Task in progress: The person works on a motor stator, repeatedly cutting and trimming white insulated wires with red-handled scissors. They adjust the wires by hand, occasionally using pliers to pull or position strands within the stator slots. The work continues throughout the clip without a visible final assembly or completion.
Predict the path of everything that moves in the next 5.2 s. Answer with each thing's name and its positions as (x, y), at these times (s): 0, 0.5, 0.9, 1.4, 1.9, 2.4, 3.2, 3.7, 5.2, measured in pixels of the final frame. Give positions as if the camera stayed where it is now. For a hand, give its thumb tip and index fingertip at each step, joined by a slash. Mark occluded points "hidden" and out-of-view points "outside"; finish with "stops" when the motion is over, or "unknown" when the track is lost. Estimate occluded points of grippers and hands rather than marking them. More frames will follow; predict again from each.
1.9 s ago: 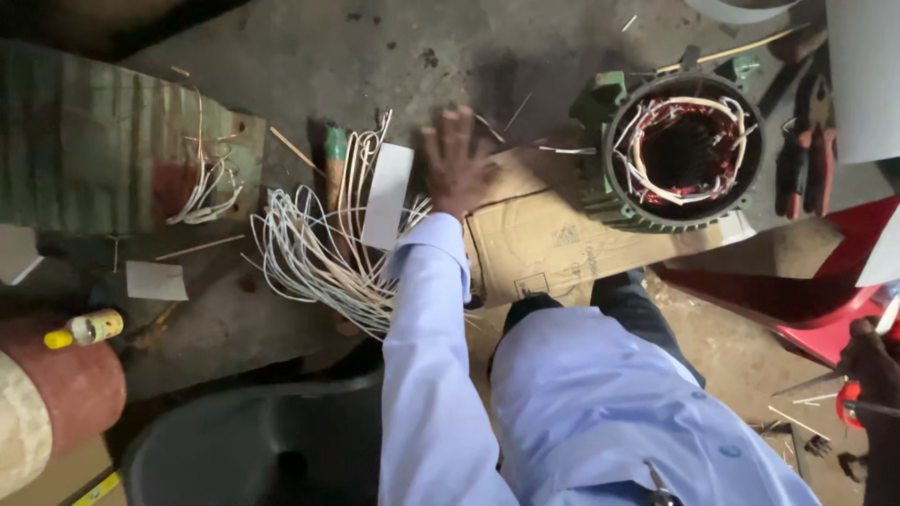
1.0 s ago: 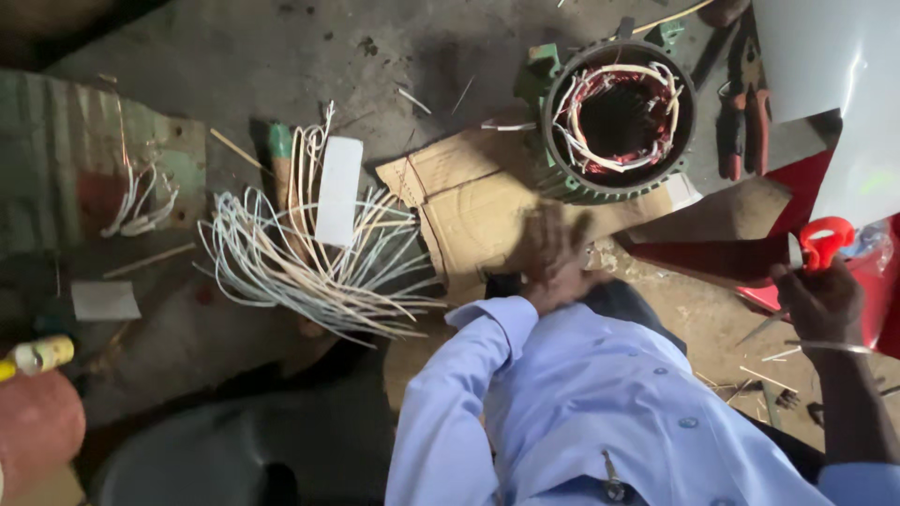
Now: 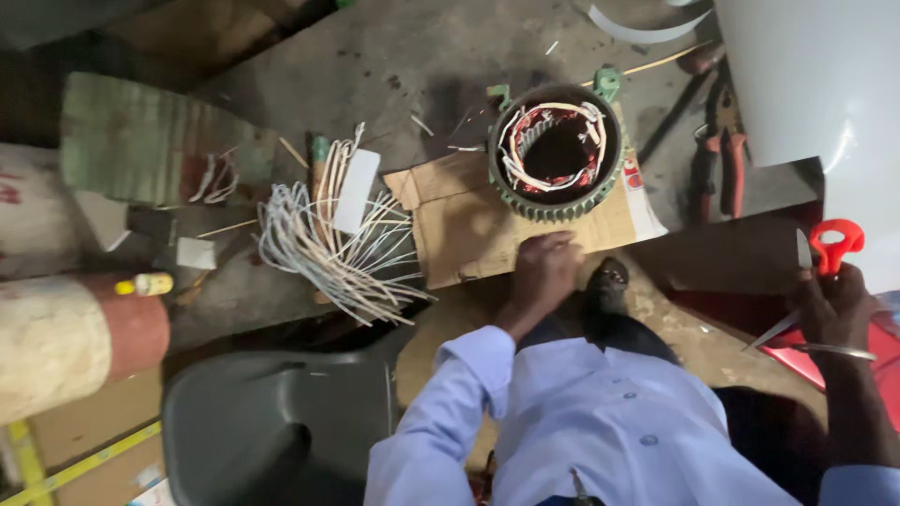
red-handled scissors: (818, 281) (665, 187) (646, 181) (650, 163) (664, 180) (625, 222) (658, 170) (646, 163) (652, 197)
left hand: (578, 257)/(580, 244) (575, 186)/(585, 176) (595, 211)/(599, 197) (586, 208)/(605, 203) (587, 214)/(602, 207) (586, 215)/(595, 203) (593, 207)/(614, 196) (595, 213)/(607, 203) (604, 203)/(610, 193)
right hand: (804, 273)/(811, 284) (614, 214)/(636, 169) (591, 228)/(599, 183) (604, 213)/(595, 183) (621, 238)/(619, 208) (589, 216)/(602, 226) (608, 223)/(611, 181) (619, 216)/(606, 196) (622, 201)/(648, 188)

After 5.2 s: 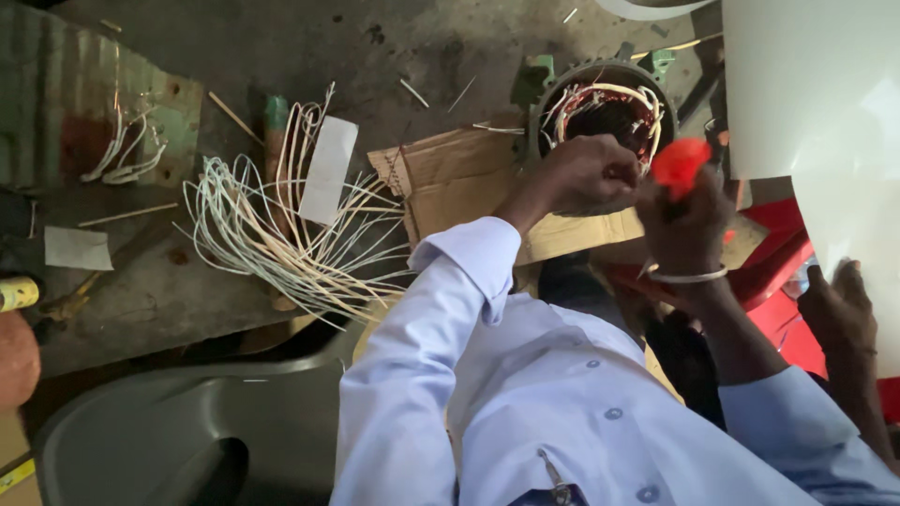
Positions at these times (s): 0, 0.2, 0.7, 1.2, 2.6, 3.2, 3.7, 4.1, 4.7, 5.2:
red-handled scissors: (678, 190) (687, 199) (653, 198) (700, 187) (694, 195) (693, 184) (694, 194) (703, 169) (662, 203) (698, 187)
right hand: (644, 192)/(673, 180) (652, 200)/(685, 180) (635, 192)/(636, 198) (649, 211)/(659, 190) (663, 203)/(674, 197) (648, 188)/(672, 178) (655, 200)/(670, 196) (652, 176)/(677, 186) (641, 198)/(646, 195) (637, 208)/(653, 181)

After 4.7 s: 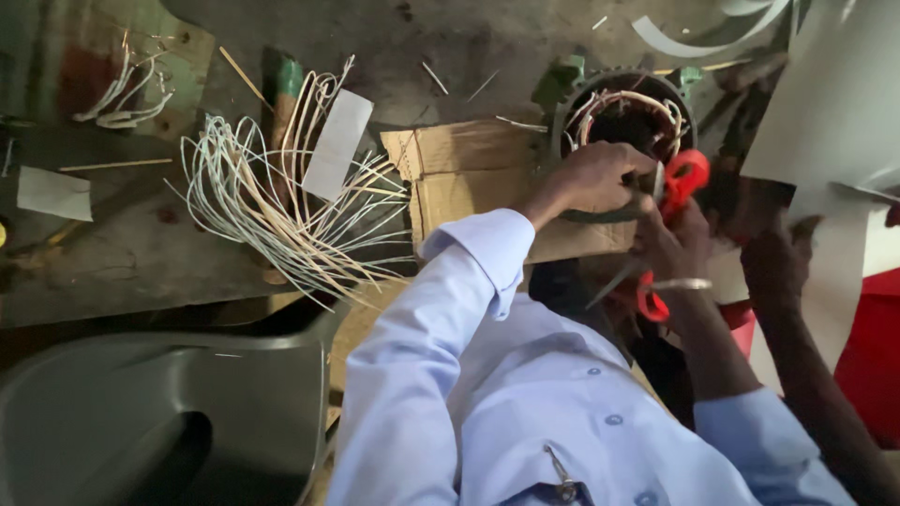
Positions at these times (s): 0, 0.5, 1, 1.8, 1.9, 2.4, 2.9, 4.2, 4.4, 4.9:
red-handled scissors: (667, 219) (704, 208) (748, 163) (690, 256) (698, 235) (716, 163) (714, 207) (711, 207) (725, 193) (744, 159)
right hand: (646, 212)/(651, 210) (642, 222)/(661, 197) (773, 221)/(803, 209) (700, 208)/(686, 228) (689, 217)/(684, 221) (679, 218)/(670, 198) (667, 218)/(676, 208) (671, 221)/(687, 209) (657, 222)/(685, 201) (695, 206)/(679, 199)

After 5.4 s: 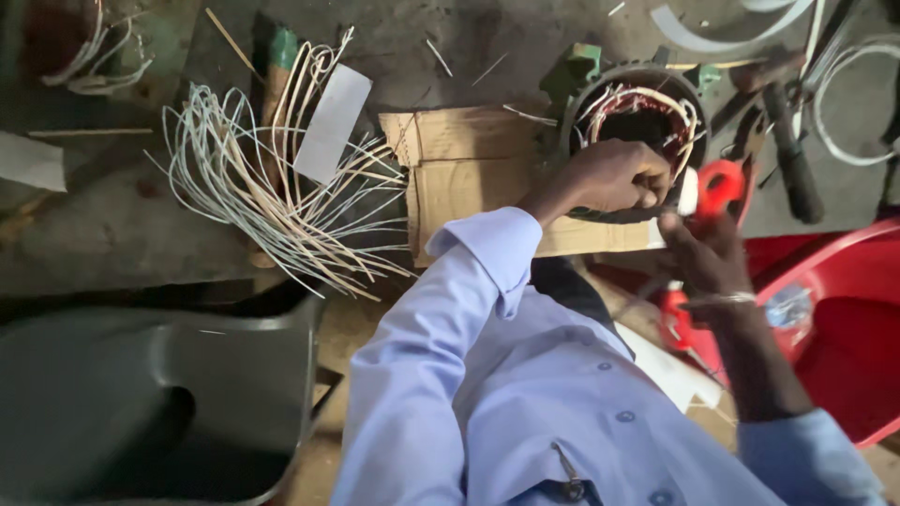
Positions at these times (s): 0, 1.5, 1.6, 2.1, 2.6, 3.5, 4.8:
red-handled scissors: (697, 232) (704, 205) (700, 205) (685, 210) (774, 162) (674, 221) (741, 193)
left hand: (645, 204)/(656, 201) (639, 197)/(660, 177) (640, 198)/(660, 186) (650, 202)/(665, 185) (643, 195)/(660, 188) (653, 201)/(655, 186) (652, 194)/(664, 182)
right hand: (658, 239)/(666, 226) (692, 197)/(740, 167) (675, 209)/(722, 177) (649, 211)/(669, 191) (721, 290)/(732, 268) (665, 195)/(666, 202) (698, 186)/(749, 174)

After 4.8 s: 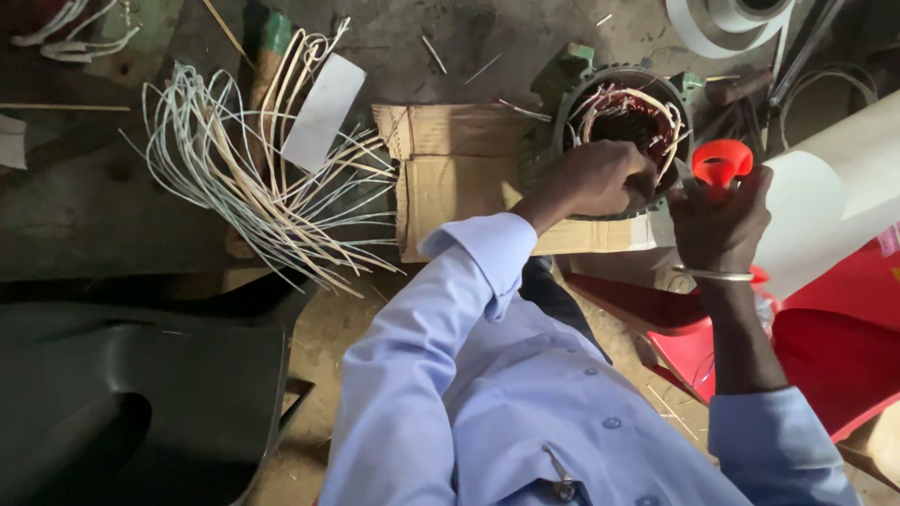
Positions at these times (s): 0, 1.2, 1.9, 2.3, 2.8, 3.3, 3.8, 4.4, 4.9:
red-handled scissors: (717, 200) (741, 186) (735, 193) (650, 241) (727, 270) (749, 256) (696, 171) (724, 172) (735, 118)
left hand: (635, 199)/(647, 187) (634, 201)/(648, 193) (634, 200)/(648, 193) (625, 200)/(635, 195) (624, 197)/(626, 191) (652, 175)/(654, 139) (664, 172)/(675, 165) (670, 170)/(669, 165) (648, 172)/(651, 162)
right hand: (678, 193)/(725, 182) (680, 224)/(690, 196) (692, 199)/(719, 157) (646, 200)/(644, 213) (763, 229)/(740, 241) (745, 244)/(745, 241) (651, 198)/(680, 151) (681, 193)/(695, 147) (682, 196)/(694, 151)

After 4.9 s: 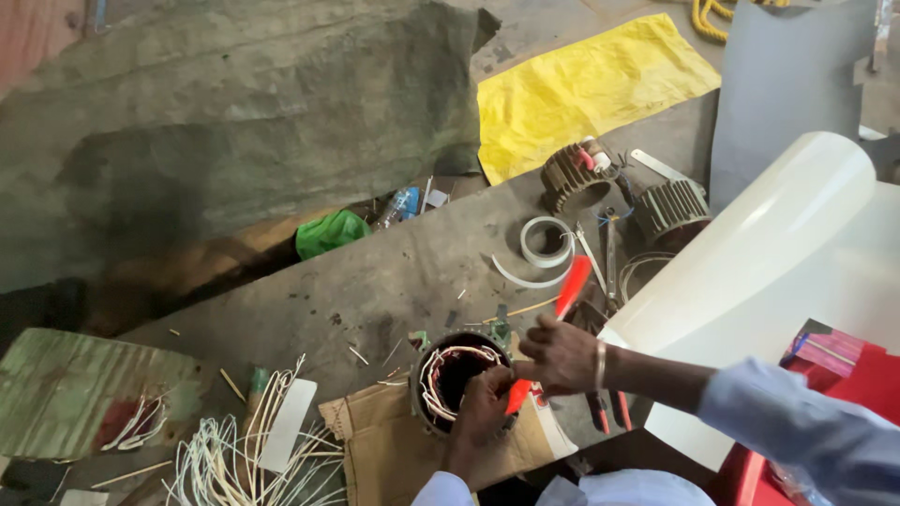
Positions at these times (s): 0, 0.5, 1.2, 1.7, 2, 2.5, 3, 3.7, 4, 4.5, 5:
red-handled scissors: (546, 337) (559, 395) (587, 341) (533, 351) (546, 345) (546, 422) (576, 379) (572, 373) (558, 390) (584, 374) (568, 374)
right hand: (545, 404)/(528, 371) (530, 395)/(539, 379) (557, 399)/(551, 359) (542, 411)/(519, 387) (559, 421)/(525, 376) (521, 392)/(528, 398) (537, 411)/(533, 370) (550, 400)/(545, 377) (539, 406)/(534, 384) (556, 370)/(557, 372) (548, 395)/(543, 372)

